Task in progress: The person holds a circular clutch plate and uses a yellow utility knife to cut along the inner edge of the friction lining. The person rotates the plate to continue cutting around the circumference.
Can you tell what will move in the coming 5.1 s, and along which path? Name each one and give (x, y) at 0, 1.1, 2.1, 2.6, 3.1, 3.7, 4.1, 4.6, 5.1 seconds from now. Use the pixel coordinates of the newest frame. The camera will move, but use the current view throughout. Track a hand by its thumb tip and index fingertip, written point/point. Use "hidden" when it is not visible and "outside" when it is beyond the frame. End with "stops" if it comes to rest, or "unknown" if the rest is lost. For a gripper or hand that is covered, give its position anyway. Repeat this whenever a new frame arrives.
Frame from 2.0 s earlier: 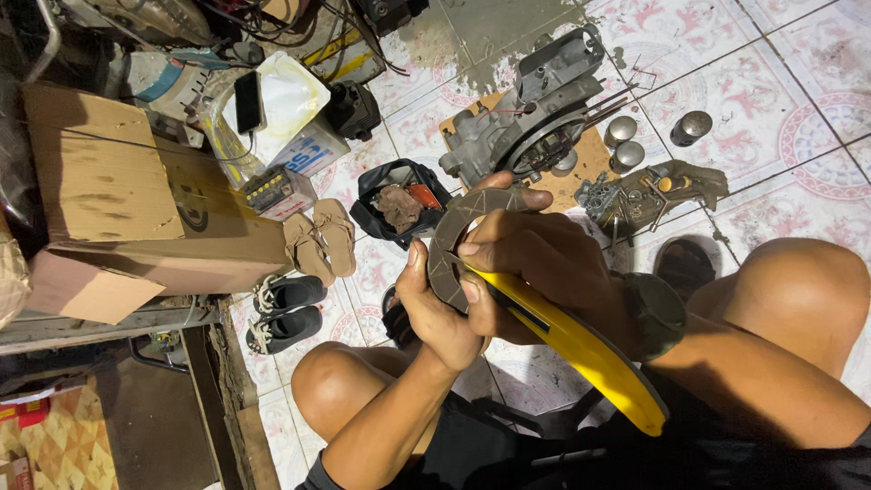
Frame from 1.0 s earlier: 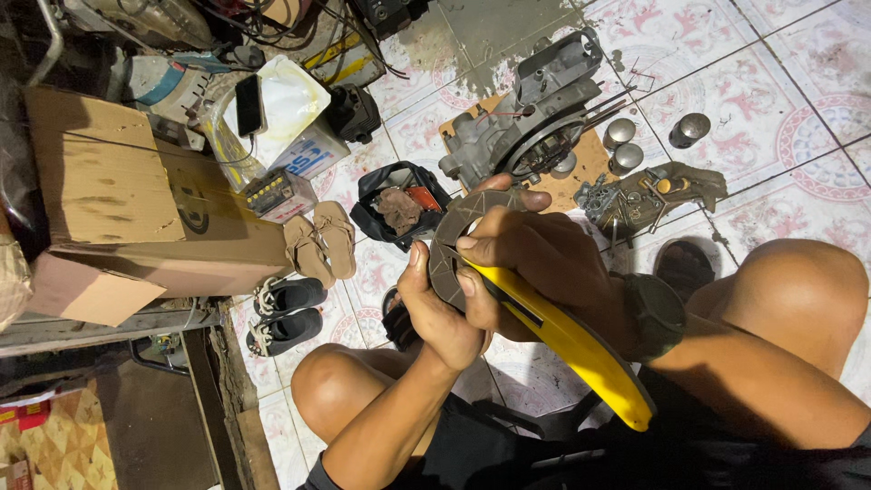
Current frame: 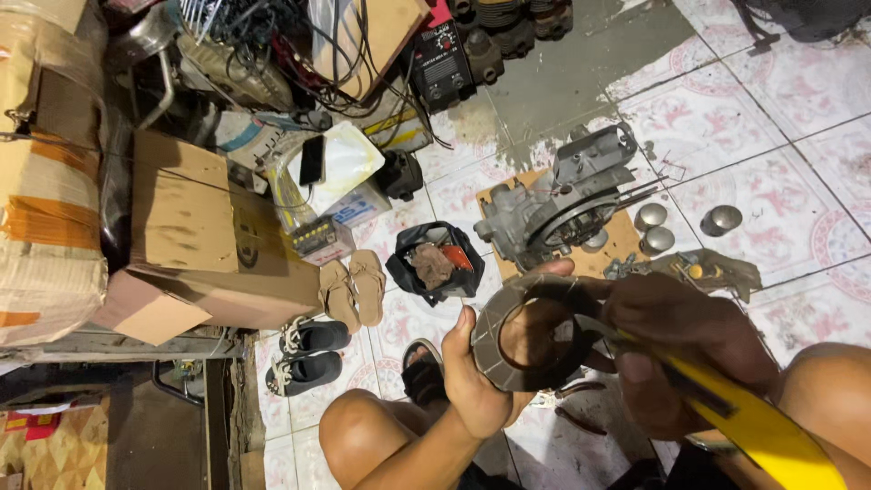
brown ring-shaped clutch plate: (533, 332) (509, 283) (505, 296) stops
yellow utility knife: (728, 408) (589, 281) (638, 286) (627, 237) (619, 238) (613, 253) (607, 265) (608, 267) (599, 280)
left hand: (468, 313)/(568, 271) (434, 252)/(529, 230) (449, 265)/(548, 279) (455, 263)/(551, 269) (457, 265)/(552, 268) (465, 262)/(547, 273) (462, 265)/(534, 300) (458, 266)/(540, 272) (458, 266)/(539, 280)
right hand: (639, 362)/(645, 320) (522, 249)/(523, 232) (536, 277)/(522, 246) (536, 266)/(539, 241) (533, 263)/(539, 239) (531, 281)/(532, 253) (523, 284)/(532, 260) (515, 281)/(533, 256) (511, 288)/(527, 268)

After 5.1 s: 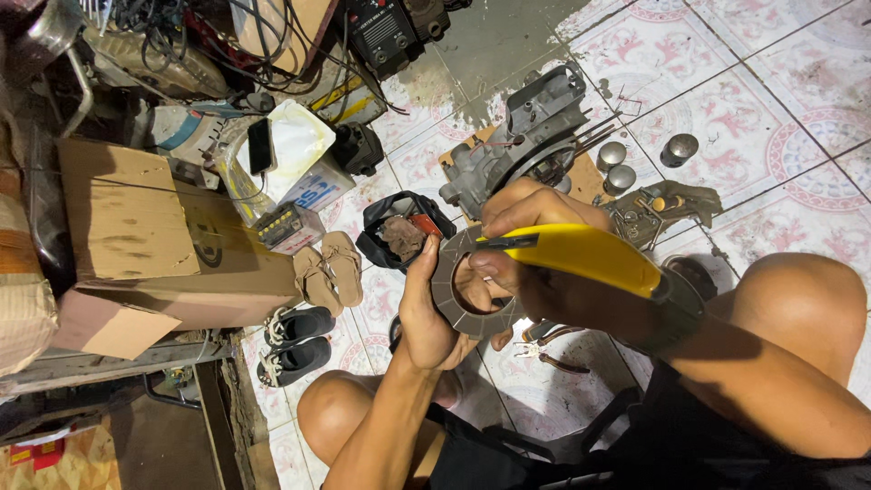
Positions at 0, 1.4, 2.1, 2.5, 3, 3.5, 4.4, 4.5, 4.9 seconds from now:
brown ring-shaped clutch plate: (479, 279) (454, 261) (455, 263) (455, 262) (456, 262) (461, 261) stops
yellow utility knife: (572, 252) (543, 324) (538, 333) (538, 335) (536, 340) (542, 347) (543, 356) stops
left hand: (434, 245)/(517, 255) (392, 258)/(471, 199) (396, 260)/(469, 200) (395, 262)/(468, 200) (397, 263)/(465, 200) (401, 262)/(466, 200) (397, 266)/(464, 203) (397, 264)/(464, 204) (402, 275)/(462, 227)
right hand: (482, 265)/(498, 242) (454, 300)/(452, 274) (453, 309)/(450, 276) (453, 311)/(452, 277) (453, 306)/(451, 280) (459, 303)/(454, 284) (457, 312)/(457, 299) stops

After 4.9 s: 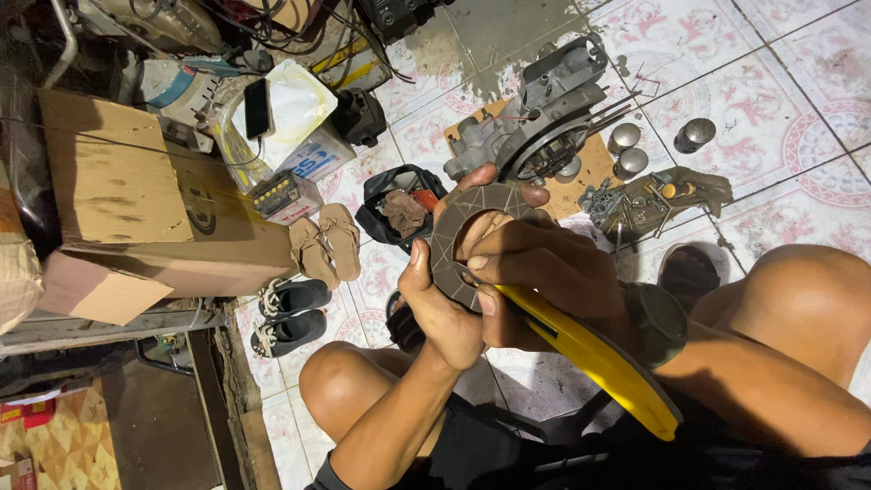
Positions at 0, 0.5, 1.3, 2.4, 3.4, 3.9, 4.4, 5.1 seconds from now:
left hand: (419, 252)/(486, 202) (417, 247)/(492, 181) (421, 256)/(487, 201) (419, 256)/(477, 214) (422, 260)/(471, 225) (420, 255)/(478, 210) (415, 254)/(492, 183) (421, 251)/(497, 181)

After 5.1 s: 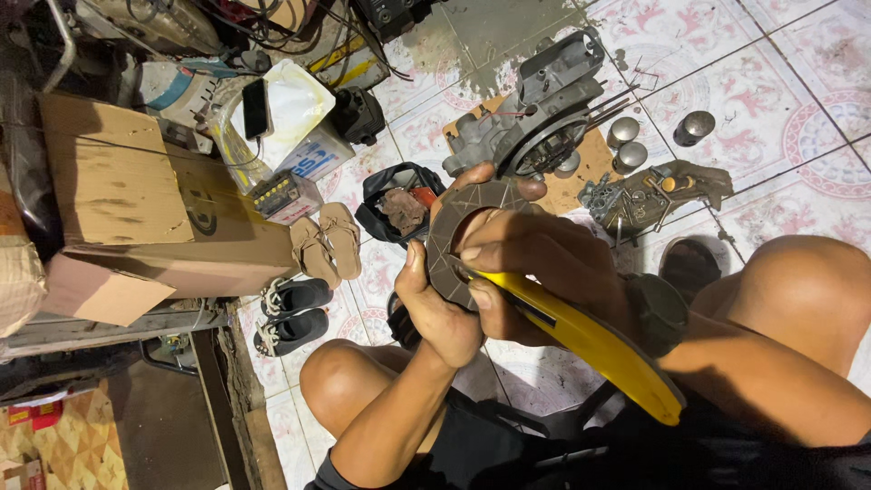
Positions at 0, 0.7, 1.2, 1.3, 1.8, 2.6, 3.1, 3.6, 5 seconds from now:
yellow utility knife: (580, 335) (636, 311) (665, 275) (687, 269) (617, 280) (616, 275) (618, 277) (613, 270) (614, 267)
left hand: (413, 248)/(490, 177) (394, 238)/(489, 174) (406, 244)/(505, 181) (406, 246)/(507, 183) (461, 276)/(421, 252) (431, 242)/(491, 202) (436, 240)/(501, 201) (431, 242)/(475, 206) (439, 241)/(480, 214)
right hand: (485, 299)/(483, 271) (543, 286)/(536, 237) (574, 231)/(582, 205) (568, 226)/(578, 190) (503, 268)/(500, 241) (502, 267)/(496, 230) (501, 264)/(492, 235) (499, 249)/(494, 228) (498, 257)/(496, 249)

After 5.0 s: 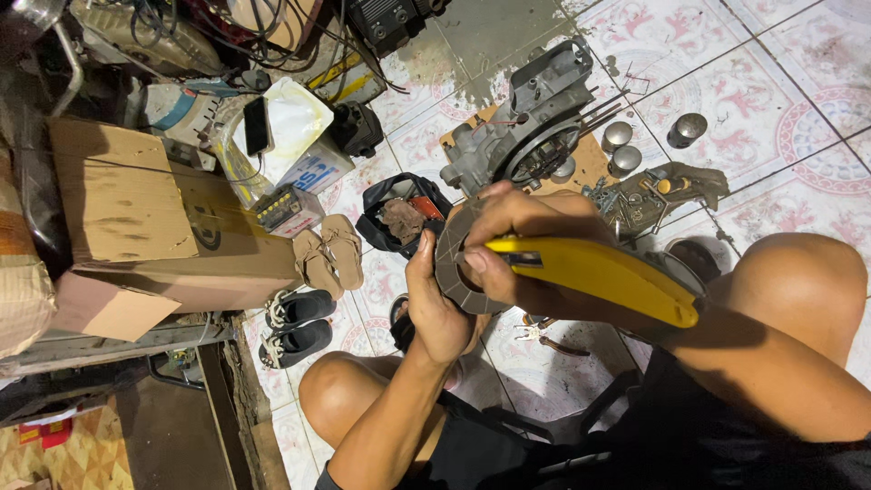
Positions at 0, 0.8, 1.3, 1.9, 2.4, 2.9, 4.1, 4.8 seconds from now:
brown ring-shaped clutch plate: (479, 255) (474, 241) (455, 238) (459, 237) (459, 240) stops
yellow utility knife: (588, 269) (636, 223) (546, 255) (542, 266) (546, 275) (551, 275) (551, 277) (546, 294)
left hand: (430, 249)/(468, 222) (416, 232)/(483, 173) (400, 237)/(448, 179) (405, 236)/(446, 182) (407, 238)/(448, 186) stops
right hand: (479, 263)/(478, 255) (535, 222)/(535, 177) (465, 267)/(456, 237) (455, 278)/(450, 251) (458, 285)/(453, 254) (460, 283)/(457, 257) (456, 285)/(453, 267) (454, 298)/(450, 270)

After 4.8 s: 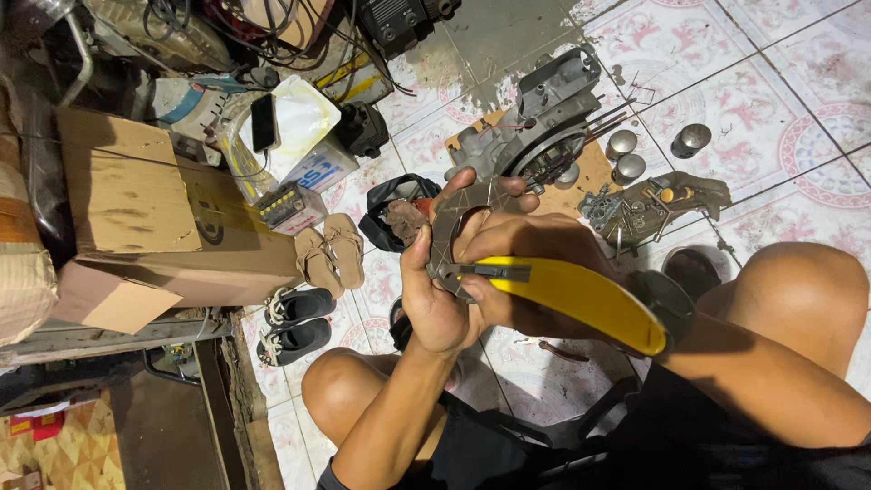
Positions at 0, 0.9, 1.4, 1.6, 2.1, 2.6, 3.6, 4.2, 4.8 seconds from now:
brown ring-shaped clutch plate: (478, 240) (478, 240) (479, 240) (480, 238) (475, 240) (504, 228) (518, 178) (504, 187) (494, 199)
yellow utility knife: (561, 291) (569, 266) (576, 261) (575, 267) (565, 211) (586, 193) (629, 167) (649, 148) (606, 173)
left hand: (427, 238)/(471, 183) (428, 240)/(467, 181) (429, 240)/(471, 180) (427, 240)/(471, 182) (412, 209)/(471, 183) (411, 206)/(486, 225) (507, 232)/(518, 182) (464, 218)/(481, 192) (457, 192)/(479, 194)
right hand: (469, 293)/(465, 265) (481, 268)/(481, 245) (485, 269)/(482, 240) (480, 280)/(476, 249) (510, 208)/(511, 165) (516, 201)/(538, 148) (561, 139)/(591, 107) (577, 125)/(609, 68) (539, 184)/(545, 132)

